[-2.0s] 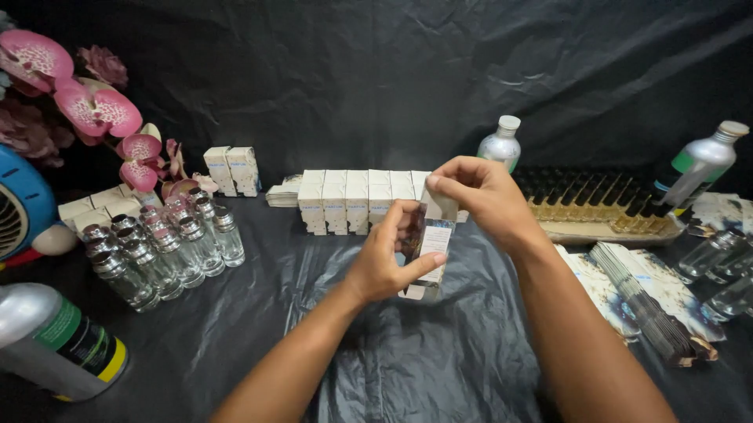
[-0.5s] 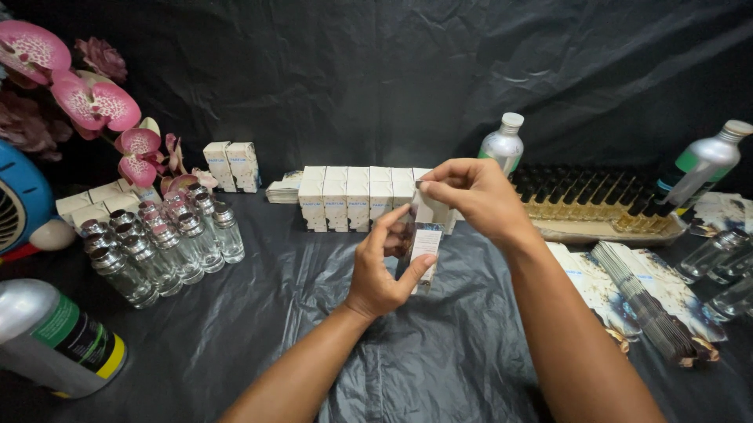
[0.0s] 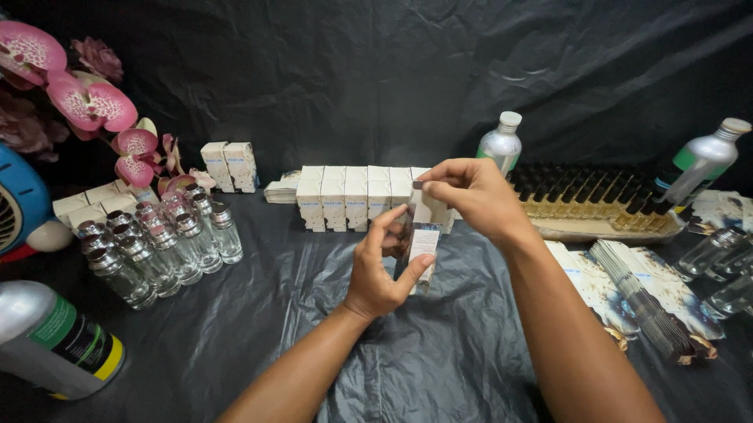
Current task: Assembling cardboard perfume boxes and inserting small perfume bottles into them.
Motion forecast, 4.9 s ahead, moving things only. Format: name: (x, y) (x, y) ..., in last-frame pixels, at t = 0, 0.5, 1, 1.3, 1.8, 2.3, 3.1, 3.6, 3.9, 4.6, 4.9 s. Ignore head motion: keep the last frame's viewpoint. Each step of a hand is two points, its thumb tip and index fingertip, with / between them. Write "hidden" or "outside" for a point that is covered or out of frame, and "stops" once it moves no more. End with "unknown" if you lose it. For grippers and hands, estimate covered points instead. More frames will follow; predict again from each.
left hand: (428, 257)/(402, 207) (431, 257)/(405, 207) (430, 257)/(404, 208) (431, 257)/(404, 207) (432, 257)/(405, 208) (430, 254)/(402, 198) (428, 249)/(399, 187) (431, 252)/(406, 192) (433, 256)/(424, 207) (427, 246)/(402, 204) (427, 246)/(402, 202)
right hand: (425, 189)/(415, 181) (428, 186)/(417, 180) (422, 190)/(414, 183) (429, 188)/(418, 183) (432, 191)/(420, 184) (426, 175)/(420, 176) (441, 181)/(443, 168) (428, 200)/(421, 181) (434, 211)/(435, 156) (421, 209)/(420, 201) (420, 212)/(419, 204)

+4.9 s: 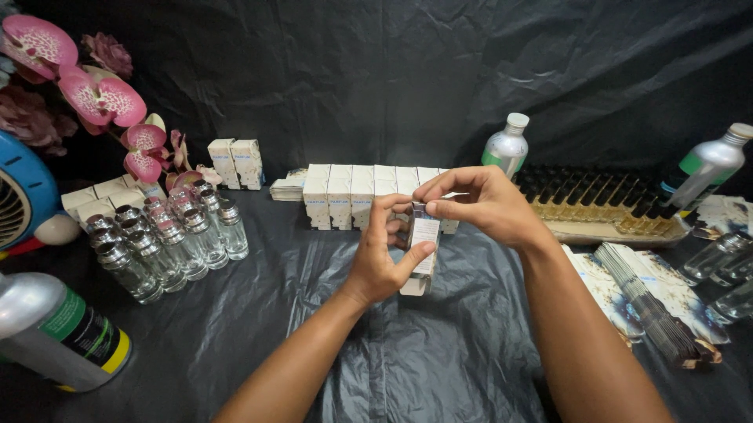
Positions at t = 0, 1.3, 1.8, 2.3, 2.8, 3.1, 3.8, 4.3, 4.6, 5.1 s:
printed cardboard perfume box: (422, 243) (427, 225) (460, 241) (528, 248) (537, 247) (543, 246) (465, 245) (398, 253) (399, 259) (398, 253)
small black-capped perfume bottle: (632, 217) (632, 217) (632, 217) (632, 217) (632, 217) (635, 223) (503, 192) hidden hidden hidden
left hand: (433, 244)/(408, 201) (439, 253)/(426, 221) (469, 267)/(448, 238) (535, 271)/(519, 236) (546, 266)/(533, 232) (552, 264)/(537, 232) (471, 266)/(458, 232) (407, 271)/(394, 235) (408, 275)/(396, 238) (404, 269)/(378, 220)
right hand: (426, 210)/(426, 202) (435, 232)/(440, 162) (469, 252)/(473, 191) (591, 201)/(594, 195) (640, 221)/(636, 203) (637, 214)/(636, 204) (510, 175)/(512, 162) (400, 239)/(403, 231) (393, 246)/(398, 242) (419, 217)/(415, 211)

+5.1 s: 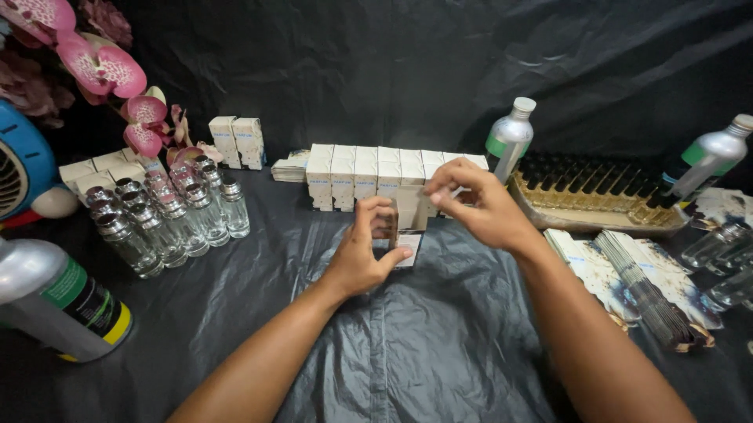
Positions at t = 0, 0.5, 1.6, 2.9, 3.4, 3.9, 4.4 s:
left hand: (413, 252)/(387, 203) (413, 251)/(401, 210) (414, 252)/(420, 223) stops
right hand: (431, 200)/(426, 194) (410, 222)/(414, 199) (401, 195)/(402, 192) (413, 195)/(407, 192) stops

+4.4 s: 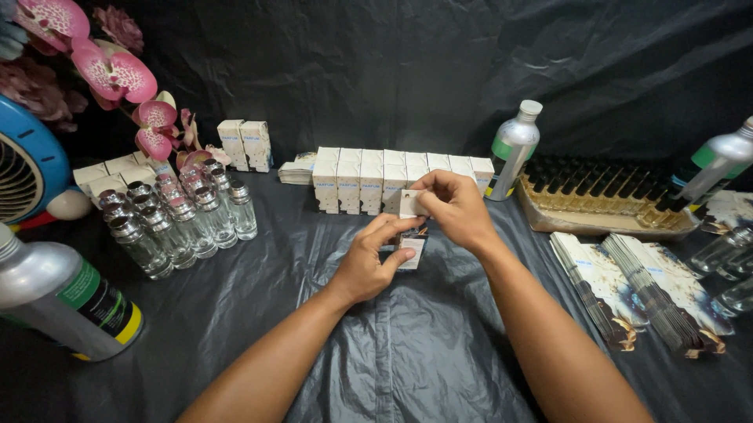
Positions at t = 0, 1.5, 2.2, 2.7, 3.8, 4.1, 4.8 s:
printed cardboard perfume box: (409, 242) (410, 242) (408, 243) (407, 242) (412, 237) (433, 234) (488, 197)
left hand: (417, 249)/(423, 221) (414, 249)/(413, 218) (414, 248)/(395, 217) (413, 247)/(394, 216) (413, 248)/(399, 206) (434, 246)/(424, 203) (474, 202)/(477, 169)
right hand: (415, 193)/(411, 191) (413, 213)/(408, 198) (409, 228)/(412, 220) (408, 229)/(411, 222) (425, 250)/(415, 211) (441, 235)/(437, 213) (491, 200)/(496, 183)

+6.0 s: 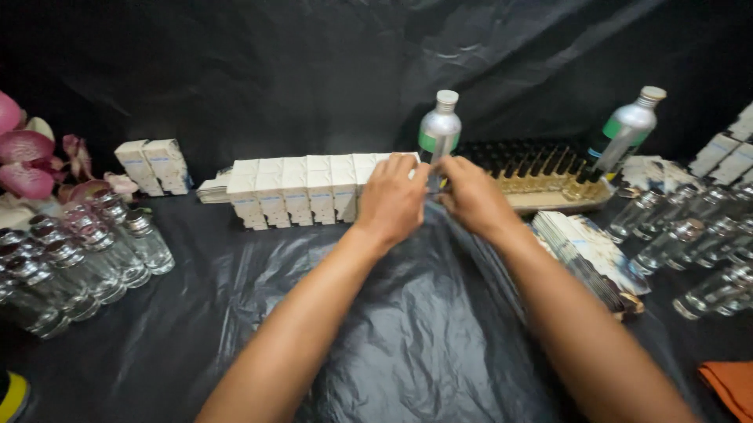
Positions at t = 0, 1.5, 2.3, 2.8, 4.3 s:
printed cardboard perfume box: (433, 183) (413, 178) stops
printed cardboard perfume box: hidden (486, 218) (334, 221) (316, 215) (326, 221)
left hand: (424, 194)/(424, 173) (522, 212)/(479, 191) (356, 220)/(345, 200) (328, 196)/(324, 182) (334, 201)/(335, 188)
right hand: (441, 199)/(435, 171) (485, 193)/(488, 160) (349, 197)/(360, 149) (343, 243)/(341, 199) (345, 214)/(351, 175)

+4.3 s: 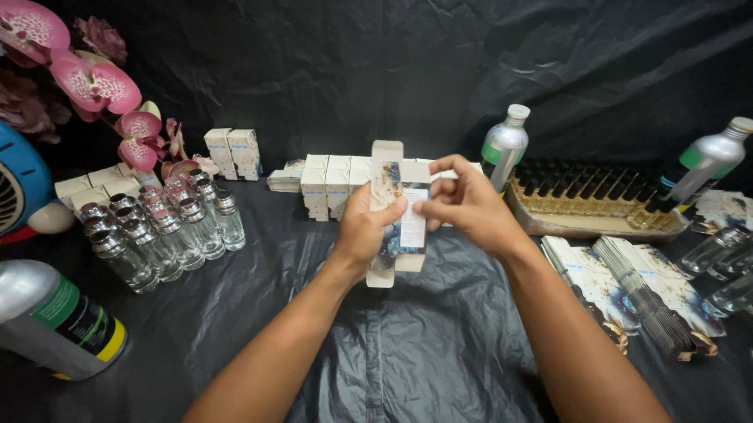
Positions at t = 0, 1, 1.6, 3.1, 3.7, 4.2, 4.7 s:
left hand: (408, 196)/(408, 185) (413, 211)/(403, 197) (398, 187)/(391, 195) (393, 186)/(394, 198) (393, 188)/(390, 200) (408, 209)/(397, 182) (414, 231)/(392, 185)
right hand: (416, 210)/(425, 174) (431, 189)/(437, 169) (402, 241)/(410, 239) (409, 242)/(416, 238) (403, 245)/(408, 239) (416, 206)/(410, 210) (429, 185)/(424, 186)

